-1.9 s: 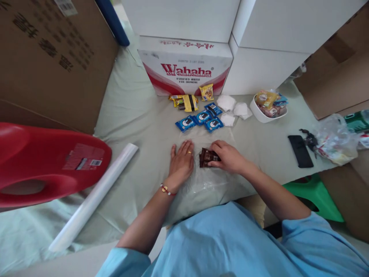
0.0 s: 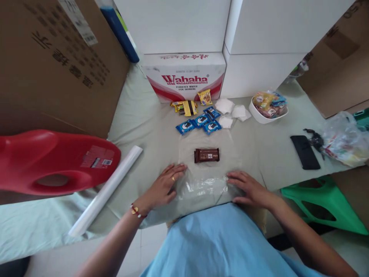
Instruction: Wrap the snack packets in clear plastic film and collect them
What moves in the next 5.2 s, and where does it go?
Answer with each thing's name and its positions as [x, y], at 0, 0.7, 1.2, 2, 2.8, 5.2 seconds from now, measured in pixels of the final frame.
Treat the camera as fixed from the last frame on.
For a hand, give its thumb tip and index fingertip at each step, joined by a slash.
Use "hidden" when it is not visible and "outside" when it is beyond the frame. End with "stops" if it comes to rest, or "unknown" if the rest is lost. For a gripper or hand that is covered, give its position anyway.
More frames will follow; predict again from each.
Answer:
brown snack packets: [207, 155] [207, 155] [207, 155] [200, 157] [205, 153] [276, 96]
clear plastic film sheet: [208, 164] [206, 150] [204, 149] [198, 156] [209, 152] [276, 96]
left hand: [177, 187]/[188, 176] [178, 148]/[178, 153] [187, 150]/[177, 132] [177, 155]/[177, 154] [205, 162]/[210, 156] [191, 184]/[194, 183]
right hand: [233, 197]/[227, 183] [227, 135]/[226, 134] [201, 136]/[200, 131] [209, 165]/[200, 161] [219, 149]/[218, 149] [291, 84]/[284, 91]

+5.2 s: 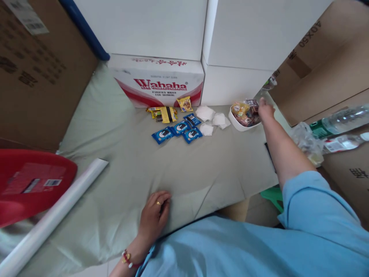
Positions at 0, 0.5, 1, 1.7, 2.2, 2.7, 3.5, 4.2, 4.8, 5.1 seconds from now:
clear plastic film sheet: [206, 130] [206, 130] [206, 130] [206, 130] [206, 130] [206, 129] [188, 165] [190, 161] [188, 166] [185, 173]
left hand: [167, 200]/[172, 198] [168, 200]/[172, 197] [168, 199]/[173, 197] [169, 199]/[174, 197] [169, 199]/[173, 197] [161, 188]/[165, 193] [186, 166]/[184, 166] [178, 165]/[177, 166] [177, 164]/[177, 168] [185, 173]/[179, 175]
right hand: [264, 97]/[259, 102] [236, 113]/[238, 103] [231, 111]/[236, 105] [237, 127]/[232, 124] [250, 126]/[249, 123] [216, 128]/[214, 125] [197, 165]/[200, 164] [206, 164]/[208, 160] [202, 162]/[203, 164] [189, 169]/[190, 166]

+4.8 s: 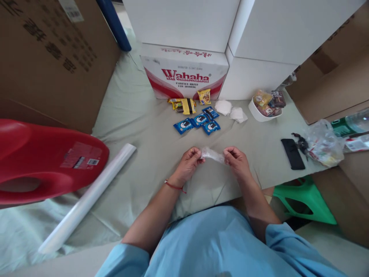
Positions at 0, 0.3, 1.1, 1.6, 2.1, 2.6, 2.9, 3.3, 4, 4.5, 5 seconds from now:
clear plastic film sheet: [213, 155] [210, 160] [212, 152] [214, 150] [210, 155] [211, 154] [208, 157] [207, 166] [211, 157] [214, 160] [213, 155]
left hand: [203, 152]/[199, 156] [210, 161]/[203, 162] [210, 162]/[207, 162] [200, 153]/[195, 156] [202, 152]/[201, 151] [203, 154]/[202, 155] [199, 152]/[197, 147] [200, 150]/[200, 157] [186, 142]/[188, 149] [191, 150]/[185, 143] [213, 168]/[213, 160]
right hand: [225, 151]/[224, 154] [212, 157]/[212, 156] [216, 159]/[213, 159] [226, 155]/[226, 156] [218, 167]/[217, 169] [218, 151]/[218, 151] [219, 152]/[219, 155] [221, 153]/[223, 151] [236, 147]/[237, 152] [242, 151]/[243, 154] unknown

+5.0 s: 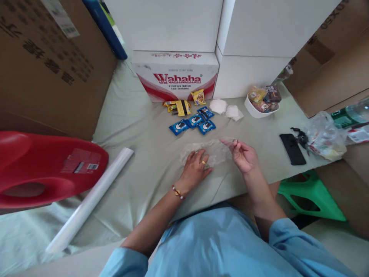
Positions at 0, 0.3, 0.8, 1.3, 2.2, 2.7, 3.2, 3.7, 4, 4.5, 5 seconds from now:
clear plastic film sheet: [209, 154] [210, 149] [211, 149] [209, 152] [207, 155] [202, 163] [203, 162] [204, 162] [203, 163] [203, 166] [202, 167]
left hand: [210, 167]/[209, 159] [203, 156]/[204, 160] [211, 165]/[210, 156] [213, 165]/[211, 159] [190, 156]/[191, 167] [171, 169]/[170, 165] [177, 187]/[181, 163] [178, 184]/[182, 164] [176, 183]/[181, 160] [173, 171]/[177, 165] [174, 168]/[174, 160]

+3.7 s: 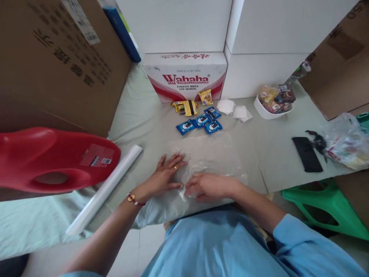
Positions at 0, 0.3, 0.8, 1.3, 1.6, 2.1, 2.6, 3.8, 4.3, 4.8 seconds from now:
clear plastic film sheet: [208, 163] [206, 164] [207, 166] [206, 168] [203, 168] [200, 171] [200, 171] [200, 171] [200, 171] [204, 171]
blue snack packets: [208, 124] [208, 124] [208, 124] [208, 124] [208, 124] [208, 124] [210, 120] [201, 166] [202, 168] [206, 167]
left hand: [182, 183]/[187, 163] [180, 181]/[186, 159] [177, 170]/[181, 164] [179, 167]/[179, 159] [192, 168]/[195, 156] [196, 185]/[192, 158] [196, 185]/[192, 159] [197, 183]/[188, 155] [196, 183]/[186, 155] [182, 211]/[190, 200]
right hand: [194, 201]/[185, 199] [188, 195]/[178, 192] [181, 206]/[172, 198] [188, 213]/[181, 207] [187, 212]/[178, 204] [219, 138]/[213, 134] [214, 126]/[211, 118] [205, 171]/[197, 160] [206, 173]/[197, 160] [235, 201]/[229, 189]

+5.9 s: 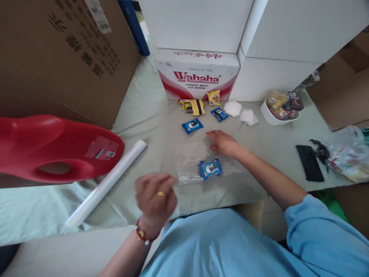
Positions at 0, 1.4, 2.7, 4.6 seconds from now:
clear plastic film sheet: [206, 163] [203, 172] [200, 166] [290, 93]
blue snack packets: [210, 168] [203, 171] [199, 166] [290, 93]
left hand: [171, 181]/[181, 176] [192, 169]/[186, 168] [208, 187]/[213, 179] [209, 161]/[211, 163]
right hand: [211, 145]/[207, 135] [207, 176]/[205, 177] [199, 156]/[197, 157] [296, 95]/[296, 93]

